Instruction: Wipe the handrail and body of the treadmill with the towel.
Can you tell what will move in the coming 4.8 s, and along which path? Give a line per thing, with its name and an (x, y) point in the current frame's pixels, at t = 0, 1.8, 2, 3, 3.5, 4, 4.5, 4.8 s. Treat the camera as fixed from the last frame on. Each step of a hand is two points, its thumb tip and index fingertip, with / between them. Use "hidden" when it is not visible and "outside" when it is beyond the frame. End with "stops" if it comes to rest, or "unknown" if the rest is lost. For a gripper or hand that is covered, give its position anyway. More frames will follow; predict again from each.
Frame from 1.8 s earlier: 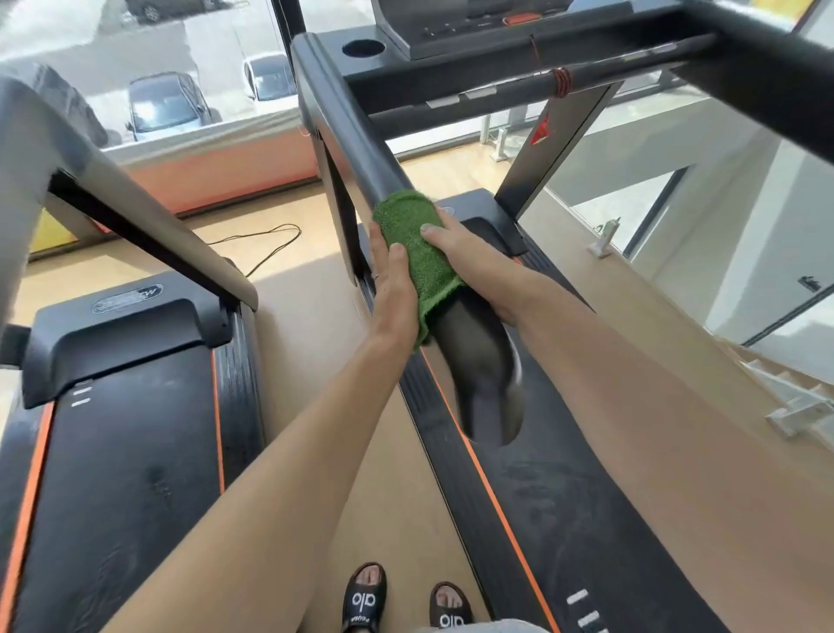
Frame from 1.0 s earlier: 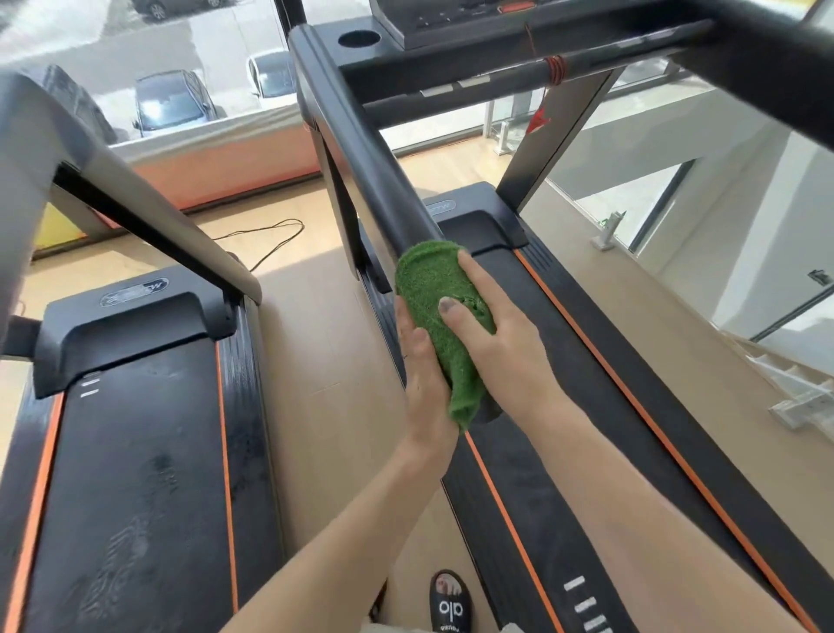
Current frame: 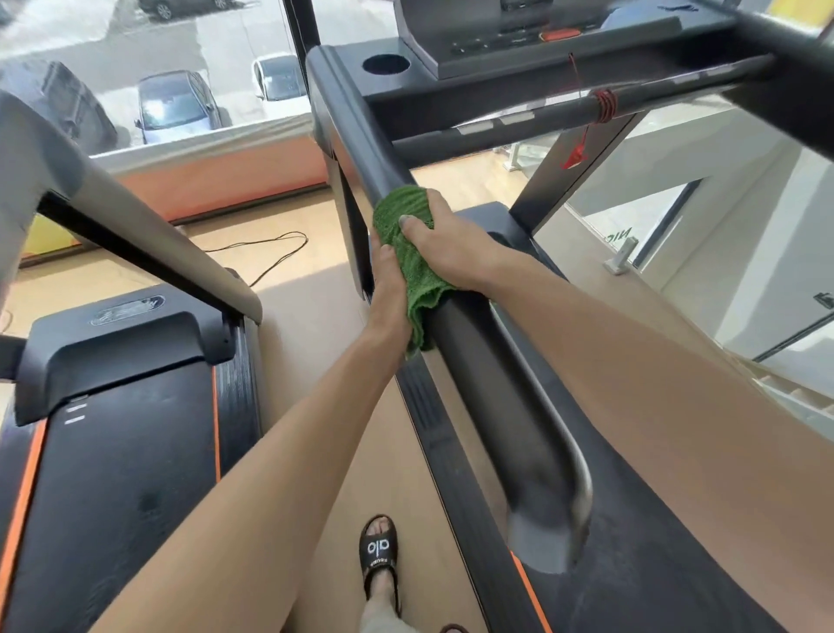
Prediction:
green towel: (410, 255) (352, 138) (368, 156) (369, 157) (375, 163) (372, 156) (332, 76) (331, 73)
right hand: (400, 216)/(420, 198) (340, 136)/(338, 100) (342, 130)/(357, 101) (348, 142)/(372, 116) (347, 146)/(363, 166) (347, 144)/(359, 109) (307, 56)/(319, 43) (310, 35)/(326, 40)

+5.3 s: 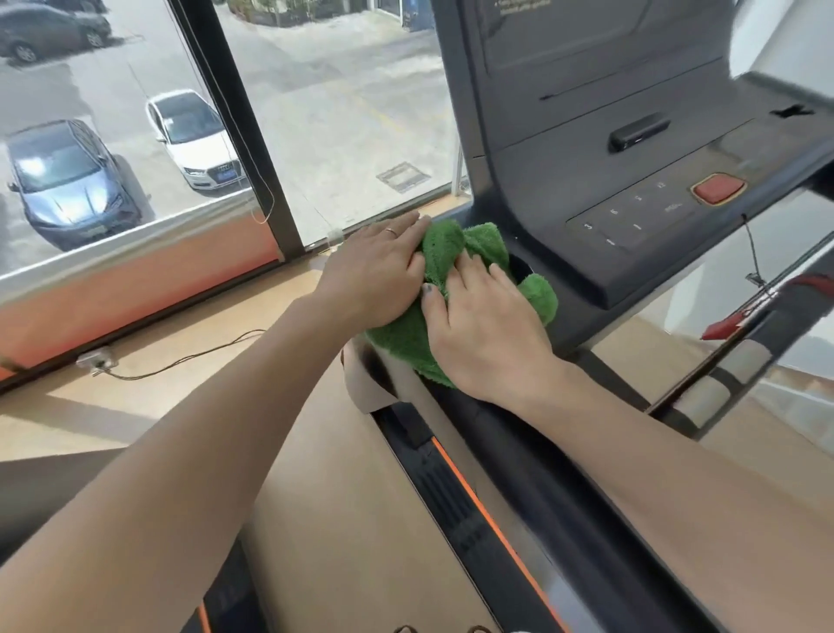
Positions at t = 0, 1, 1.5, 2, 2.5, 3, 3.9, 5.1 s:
green towel: (450, 290) (525, 314) (522, 295) (519, 289) (497, 268) (517, 260) (656, 402) (684, 452)
left hand: (419, 244)/(428, 208) (534, 282)/(528, 285) (526, 286)/(499, 312) (525, 279)/(493, 312) (491, 260)/(477, 207) (509, 243)/(485, 219) (682, 411)/(645, 417) (719, 470)/(675, 451)
right hand: (429, 285)/(446, 250) (613, 273)/(603, 263) (633, 262)/(629, 249) (634, 262)/(626, 253) (633, 262)/(628, 248) (635, 262)/(633, 247) (726, 279)/(680, 309) (680, 368)/(611, 340)

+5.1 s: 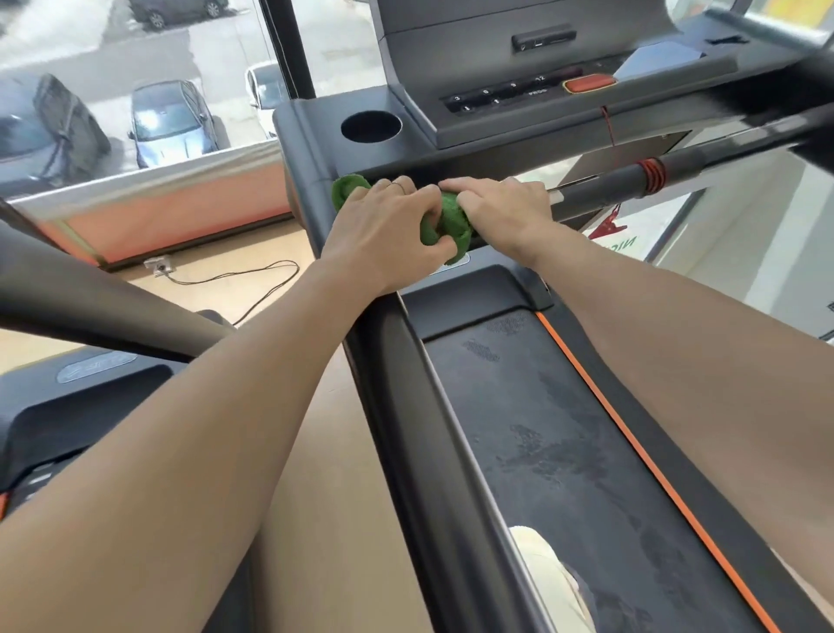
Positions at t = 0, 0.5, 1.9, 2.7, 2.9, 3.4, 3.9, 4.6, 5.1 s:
green towel: (430, 222) (456, 239) (459, 255) (484, 241) (579, 213) (594, 219) (615, 212) (613, 193) (697, 158)
left hand: (451, 236)/(430, 226) (467, 227)/(428, 259) (443, 266)/(436, 237) (497, 242)/(482, 220) (599, 209)/(586, 186) (595, 220)/(580, 199) (627, 217)/(601, 206) (639, 199)/(602, 192) (726, 171)/(669, 154)
right hand: (470, 188)/(440, 176) (466, 191)/(465, 222) (518, 163)/(542, 175) (579, 126)/(597, 157) (635, 81)/(618, 121) (680, 132)/(659, 166) (673, 153)/(648, 159) (681, 149)/(677, 146) (719, 119)/(702, 130)

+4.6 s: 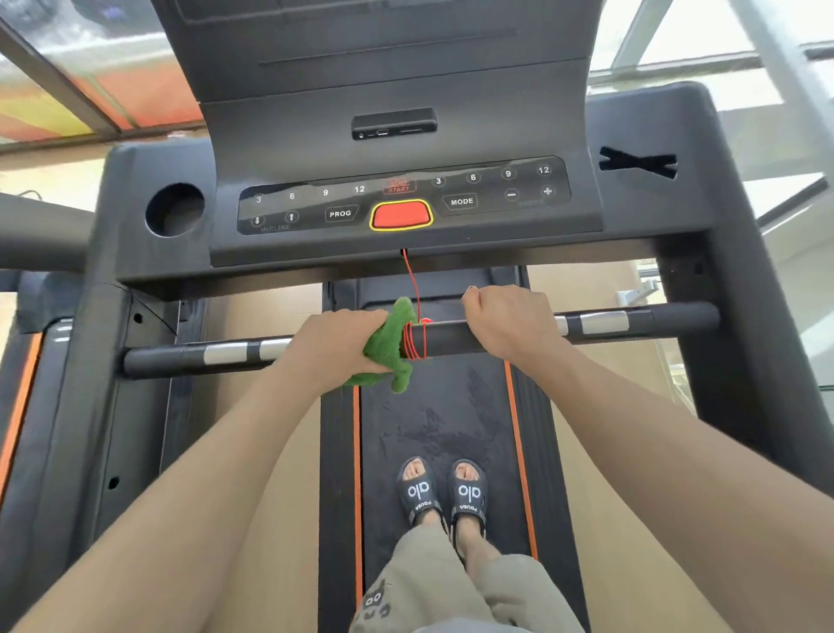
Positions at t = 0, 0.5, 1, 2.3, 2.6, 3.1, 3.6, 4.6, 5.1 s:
green towel: (384, 345) (492, 330) (512, 320) (557, 336) (656, 323) (602, 309) (641, 338) (706, 224) (704, 150)
left hand: (400, 362)/(381, 336) (505, 359)/(473, 311) (511, 382)/(493, 312) (580, 339)/(536, 322) (696, 316)/(644, 310) (665, 323)/(663, 310) (691, 346)/(682, 335) (736, 126)/(730, 171) (694, 36)/(696, 59)
right hand: (494, 307)/(486, 305) (555, 283)/(553, 277) (570, 283)/(558, 301) (742, 242)/(719, 226) (751, 231)/(724, 209) (732, 239)/(722, 210) (737, 237)/(720, 210) (787, 127)/(734, 153) (723, 116)/(715, 134)

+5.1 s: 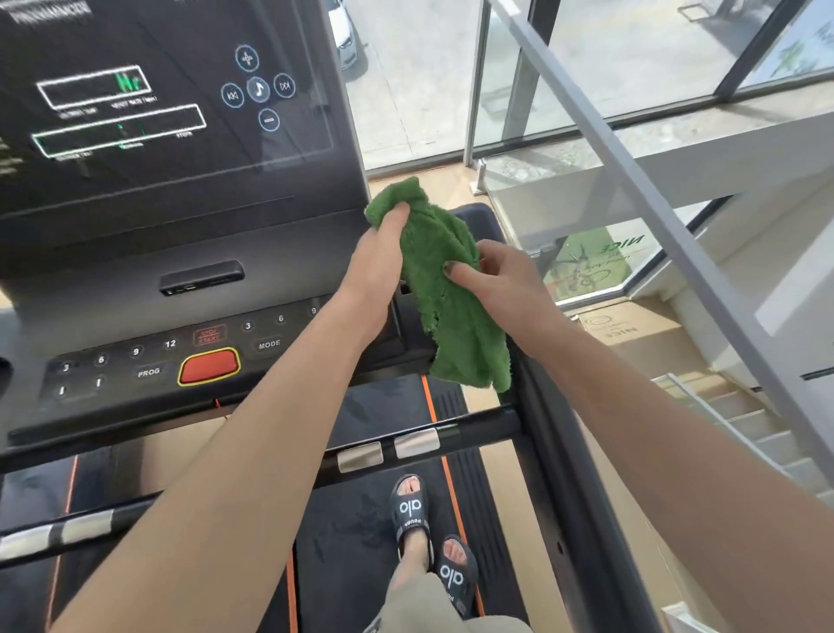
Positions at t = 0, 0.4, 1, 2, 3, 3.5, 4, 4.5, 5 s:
green towel: (446, 287) (408, 253) (434, 249) (421, 257) (436, 259) (492, 282) (473, 258) (514, 370) (531, 379)
left hand: (404, 204)/(425, 213) (407, 296)/(407, 255) (414, 220)/(403, 192) (398, 264)/(392, 244) (405, 254)/(393, 232) (445, 274)/(432, 249) stops
right hand: (445, 263)/(454, 272) (424, 318)/(416, 289) (425, 225)/(411, 204) (428, 328)/(421, 296) (427, 256)/(415, 227) (489, 317)/(496, 284) (491, 221)/(500, 215) (538, 316)/(529, 334) (539, 386)/(543, 360)

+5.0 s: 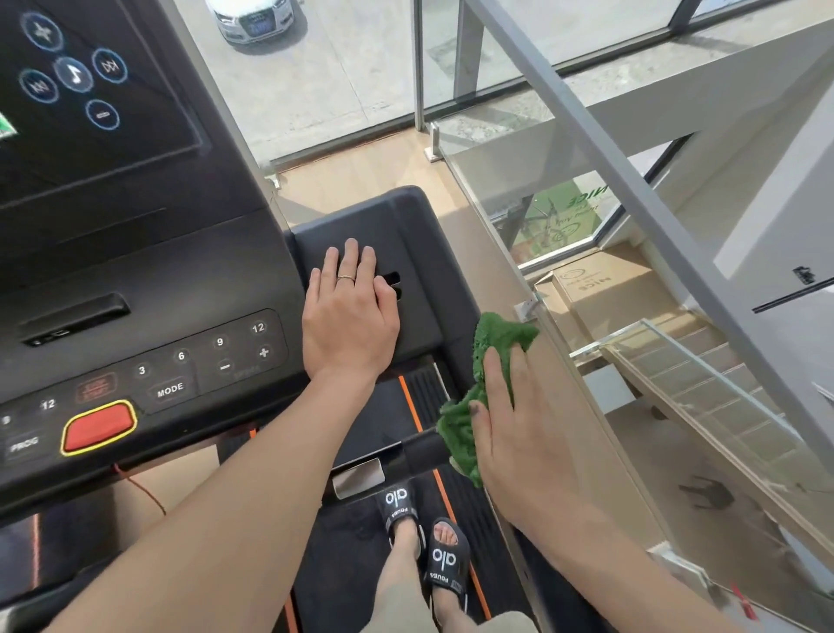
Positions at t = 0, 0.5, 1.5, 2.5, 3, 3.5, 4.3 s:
green towel: (482, 389) (427, 393) (458, 378) outside (538, 565) outside outside
left hand: (374, 279)/(362, 250) (377, 288)/(362, 259) (384, 415)/(376, 456) (484, 627)/(481, 571) outside/(497, 596) outside/(532, 623) outside
right hand: (489, 399)/(495, 362) (442, 443)/(447, 409) (467, 436)/(462, 379) outside/(622, 625) (553, 562)/(580, 515) outside outside

